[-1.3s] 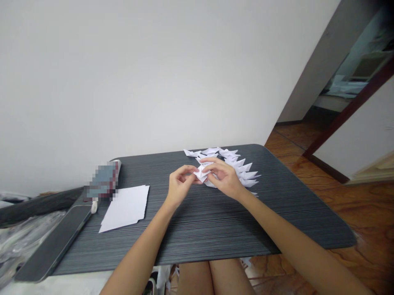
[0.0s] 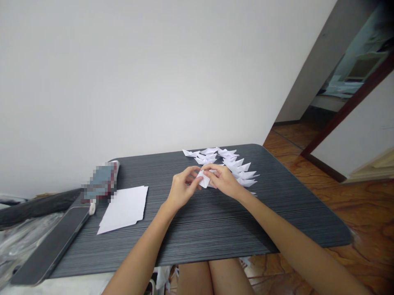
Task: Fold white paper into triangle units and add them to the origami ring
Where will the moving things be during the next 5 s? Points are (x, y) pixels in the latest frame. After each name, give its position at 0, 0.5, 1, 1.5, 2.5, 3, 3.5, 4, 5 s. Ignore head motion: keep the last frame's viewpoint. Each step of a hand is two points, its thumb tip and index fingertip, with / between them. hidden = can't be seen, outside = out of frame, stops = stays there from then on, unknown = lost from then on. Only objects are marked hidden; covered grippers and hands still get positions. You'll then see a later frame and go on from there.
white origami paper boat: (204, 179) (205, 179) (204, 179) (204, 177) (196, 169) (198, 171) (201, 175) (204, 170) (203, 174)
left hand: (202, 178)/(202, 172) (202, 178)/(202, 174) (200, 176)/(200, 178) (198, 175)/(198, 177) (189, 170)/(188, 168) (192, 173)/(191, 169) (205, 183)/(203, 175) (201, 180)/(202, 176) (202, 181)/(205, 176)
right hand: (203, 173)/(199, 175) (204, 173)/(200, 176) (204, 172)/(201, 176) (207, 169)/(202, 172) (207, 177)/(203, 173) (208, 175)/(203, 175) (207, 178)/(202, 178) (205, 178)/(202, 156) (207, 179)/(201, 178)

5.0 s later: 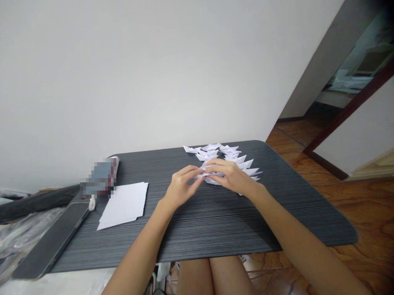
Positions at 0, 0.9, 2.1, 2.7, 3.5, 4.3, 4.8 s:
left hand: (203, 178)/(207, 173) (202, 173)/(198, 163) (200, 171)/(198, 171) (198, 170)/(197, 170) (201, 172)/(200, 172) (203, 172)/(199, 171) (190, 161)/(195, 164)
right hand: (209, 177)/(202, 175) (206, 172)/(209, 167) (206, 166)/(206, 163) (213, 168)/(208, 169) (206, 169)/(206, 170) (203, 172)/(205, 169) (213, 156)/(208, 165)

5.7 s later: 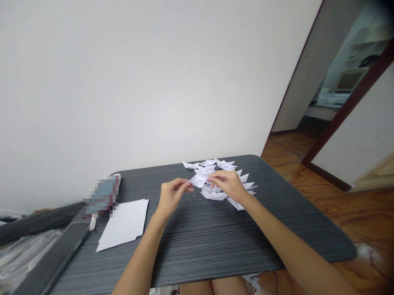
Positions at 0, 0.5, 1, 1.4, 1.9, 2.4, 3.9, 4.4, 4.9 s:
white origami paper boat: (198, 180) (191, 177) (189, 170) stops
white paper sheet: (124, 223) (124, 223) (124, 223) (124, 223) (124, 223) (126, 222) (119, 204) (204, 185) (206, 205)
left hand: (190, 182)/(192, 184) (183, 179)/(184, 181) (182, 172)/(182, 173) (165, 176)/(164, 172) (123, 243)/(131, 221) (131, 239)/(134, 223) (126, 210)/(130, 205) (191, 178)/(191, 179) (198, 193)/(205, 190)
right hand: (209, 179)/(207, 182) (217, 169)/(214, 166) (224, 163)/(221, 165) (224, 165)/(220, 165) (220, 170)/(216, 170) (217, 174)/(213, 175) (211, 183)/(208, 185) (210, 182)/(205, 179) (210, 190)/(202, 191)

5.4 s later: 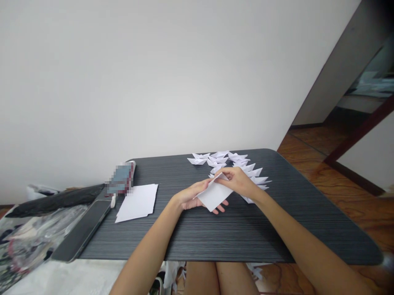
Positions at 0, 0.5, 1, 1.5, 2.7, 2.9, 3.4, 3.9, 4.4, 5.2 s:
white paper sheet: (214, 194) (214, 190) (212, 176) (216, 190) (217, 190) (217, 191) (209, 187) (210, 185) (196, 176) (200, 178)
left hand: (209, 184)/(223, 182) (208, 184)/(216, 179) (205, 178)/(209, 180) (207, 176)/(210, 171) (208, 178)/(209, 178) (207, 176)/(207, 177) (198, 172)/(198, 172) (198, 171)/(198, 171) (183, 166)/(184, 165) (186, 166)/(186, 166)
right hand: (215, 181)/(214, 181) (217, 184)/(212, 180) (223, 182)/(218, 169) (214, 181)/(213, 179) (215, 174)/(214, 174) (214, 175)/(215, 178) (210, 189)/(213, 191) (209, 176)/(207, 182) (211, 181)/(212, 187) (209, 179)/(206, 181)

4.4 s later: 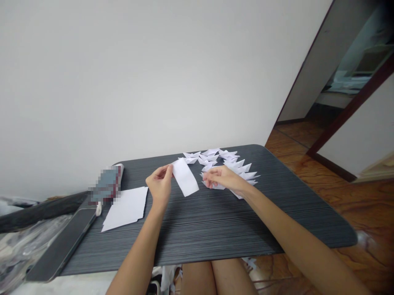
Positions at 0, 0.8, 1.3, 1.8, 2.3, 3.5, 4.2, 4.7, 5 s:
white paper sheet: (185, 177) (189, 179) (199, 189) (208, 192) (198, 180) (204, 181) (207, 183) (207, 177) (206, 178)
left hand: (172, 167)/(173, 166) (174, 167)/(175, 167) (200, 183)/(202, 183) (179, 171)/(182, 175) (194, 175)/(196, 177) (192, 175)/(195, 175) (202, 183)/(204, 183) (203, 184)/(203, 175) (200, 181)/(202, 177)
right hand: (201, 181)/(202, 187) (198, 179)/(196, 181) (201, 184)/(201, 192) (213, 182)/(216, 186) (201, 181)/(198, 179) (210, 175)/(200, 178) (203, 175)/(201, 176) (207, 168)/(204, 164) (205, 172)/(205, 170)

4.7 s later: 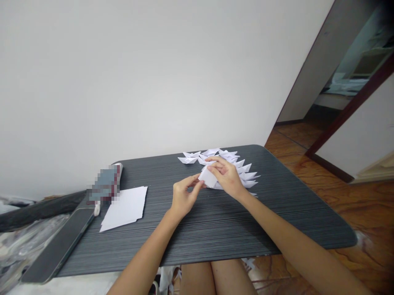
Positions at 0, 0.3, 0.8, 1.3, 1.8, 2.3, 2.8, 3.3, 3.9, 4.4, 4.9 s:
white paper sheet: (208, 176) (207, 178) (207, 179) (209, 181) (207, 181) (202, 191) (204, 184) (206, 185) (204, 177) (204, 176) (207, 175)
left hand: (204, 183)/(204, 175) (201, 181)/(203, 177) (202, 181)/(205, 178) (202, 181)/(205, 183) (200, 180)/(201, 185) (199, 181)/(199, 190) (196, 176)/(199, 182) (202, 182)/(203, 175) (197, 180)/(198, 176) (196, 180)/(197, 178) (199, 179)/(201, 177)
right hand: (208, 167)/(205, 163) (206, 171)/(206, 170) (206, 172)/(207, 171) (206, 170)/(206, 173) (205, 173)/(205, 180) (202, 185)/(204, 192) (204, 176)/(208, 184) (204, 174)/(207, 182) (202, 176)/(203, 177) (204, 172)/(203, 174) (206, 169)/(209, 172)

